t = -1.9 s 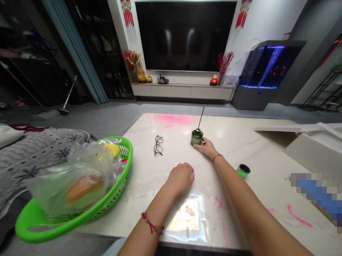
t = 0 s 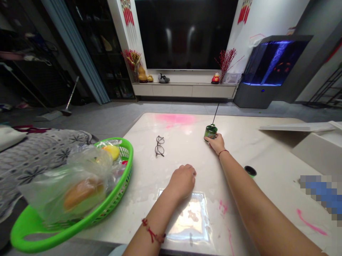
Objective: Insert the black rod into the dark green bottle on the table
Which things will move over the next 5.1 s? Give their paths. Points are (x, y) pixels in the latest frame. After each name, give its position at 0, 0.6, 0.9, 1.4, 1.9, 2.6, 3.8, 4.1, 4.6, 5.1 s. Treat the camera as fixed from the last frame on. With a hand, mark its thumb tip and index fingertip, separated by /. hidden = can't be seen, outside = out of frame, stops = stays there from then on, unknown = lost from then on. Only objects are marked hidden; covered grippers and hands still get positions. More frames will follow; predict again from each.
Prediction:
dark green glass bottle: hidden (213, 133) (213, 134) (213, 132) (213, 132) (213, 132) (210, 133) (209, 133) (210, 135) (214, 150)
thin black rod: hidden (217, 114) (217, 114) (219, 112) (219, 112) (219, 112) (217, 114) (216, 114) (215, 116) (214, 127)
left hand: (192, 177)/(197, 177) (192, 178)/(197, 177) (195, 176)/(197, 177) (197, 178)/(198, 177) (196, 182)/(197, 176) (184, 165)/(181, 143) (197, 179)/(196, 185) (196, 180)/(195, 185) stops

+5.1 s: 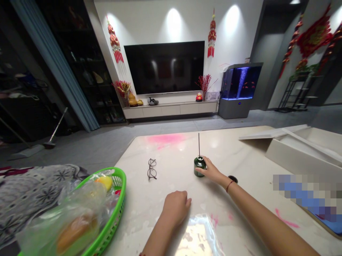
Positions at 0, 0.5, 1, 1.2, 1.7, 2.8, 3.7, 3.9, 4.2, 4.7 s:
thin black rod: (199, 145) (199, 148) (194, 154) (193, 151) (199, 152) (221, 142) (195, 187) stops
left hand: (188, 199)/(186, 204) (190, 200)/(187, 206) (191, 203)/(188, 209) (191, 202)/(188, 208) (191, 202)/(188, 210) (186, 196)/(184, 201) (180, 193)/(178, 198) (182, 195)/(179, 200) (182, 196)/(179, 201) (185, 195)/(183, 198)
right hand: (197, 168)/(198, 157) (200, 163)/(198, 156) (201, 161)/(199, 163) (200, 160)/(199, 163) (203, 159)/(200, 160) (212, 147)/(211, 147) (199, 177)/(205, 183) (214, 181)/(212, 182) (214, 175)/(211, 177) (201, 183)/(200, 184)

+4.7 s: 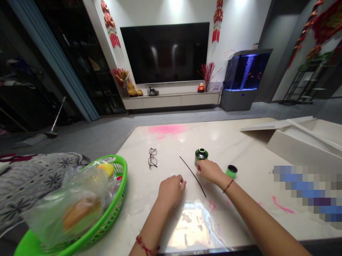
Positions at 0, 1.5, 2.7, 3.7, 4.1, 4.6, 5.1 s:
dark green glass bottle: (201, 158) (201, 158) (201, 158) (201, 158) (201, 158) (211, 176) (206, 171)
shiny green bottle cap: (231, 172) (203, 148) (204, 153) (205, 154) (205, 154) (202, 162) (199, 158)
left hand: (184, 181)/(182, 185) (186, 182)/(183, 186) (203, 178)/(202, 162) (198, 181)/(203, 164) (198, 180)/(204, 163) (206, 184)/(206, 170) (205, 173)/(197, 161)
right hand: (201, 172)/(200, 172) (201, 151)/(202, 142) (209, 148)/(204, 145) (201, 159)/(205, 146) (216, 141)/(213, 142) (207, 155)/(205, 164) (199, 158)/(193, 151)

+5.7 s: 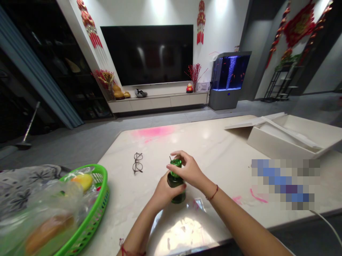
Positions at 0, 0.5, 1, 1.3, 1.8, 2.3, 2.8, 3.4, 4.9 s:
dark green glass bottle: (177, 187) (178, 185) (182, 170) (189, 167) (184, 151) (182, 144) (182, 146) (185, 151) (185, 151)
shiny green bottle cap: (176, 167) (180, 168) (183, 156) (190, 157) (184, 142) (182, 136) (182, 137) (185, 141) (185, 141)
left hand: (185, 186)/(182, 172) (188, 186)/(183, 176) (179, 177)/(172, 166) (161, 174)/(163, 167) (158, 175)/(161, 174) (162, 179)/(153, 164) (154, 178)/(160, 171) (161, 179)/(163, 177) (163, 161)/(162, 181)
right hand: (168, 168)/(170, 158) (170, 164)/(170, 163) (178, 164)/(179, 158) (186, 171)/(188, 157) (181, 156)/(186, 145) (178, 148)/(184, 141) (179, 151)/(184, 145) (183, 164)/(190, 153) (180, 158)/(189, 172)

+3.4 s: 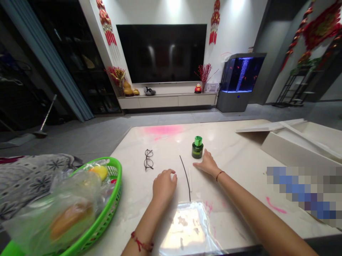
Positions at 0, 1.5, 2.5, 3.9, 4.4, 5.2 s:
dark green glass bottle: (197, 151) (197, 151) (197, 150) (201, 158) (203, 174) (200, 176)
shiny green bottle cap: (198, 141) (198, 141) (198, 141) (202, 147) (205, 163) (203, 165)
left hand: (174, 175)/(175, 174) (179, 158)/(177, 178) (180, 178)/(178, 188) (174, 173)/(173, 180) (184, 180)/(180, 178) (203, 183)/(194, 171)
right hand: (195, 163)/(202, 153) (195, 157)/(204, 172) (195, 152)/(200, 143) (199, 162)/(204, 149) (202, 178)/(206, 164) (199, 165)/(201, 159)

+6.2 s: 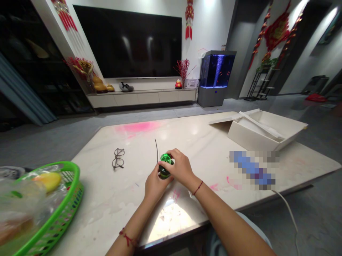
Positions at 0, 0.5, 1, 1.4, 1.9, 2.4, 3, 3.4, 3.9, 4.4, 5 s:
left hand: (173, 175)/(165, 164) (173, 175)/(166, 165) (172, 177)/(167, 166) (173, 177)/(168, 166) (173, 177)/(169, 170) (172, 179)/(169, 166) (161, 168)/(162, 163) (161, 167)/(164, 169) (161, 167)/(165, 168) (163, 171)/(161, 165) (163, 170)/(161, 166)
right hand: (160, 162)/(164, 158) (160, 163)/(164, 159) (159, 162)/(163, 160) (158, 160)/(164, 158) (159, 163)/(164, 160) (159, 164)/(162, 157) (162, 168)/(168, 159) (163, 165)/(165, 158) (165, 167)/(164, 152) (162, 165)/(166, 157) (166, 166)/(163, 152)

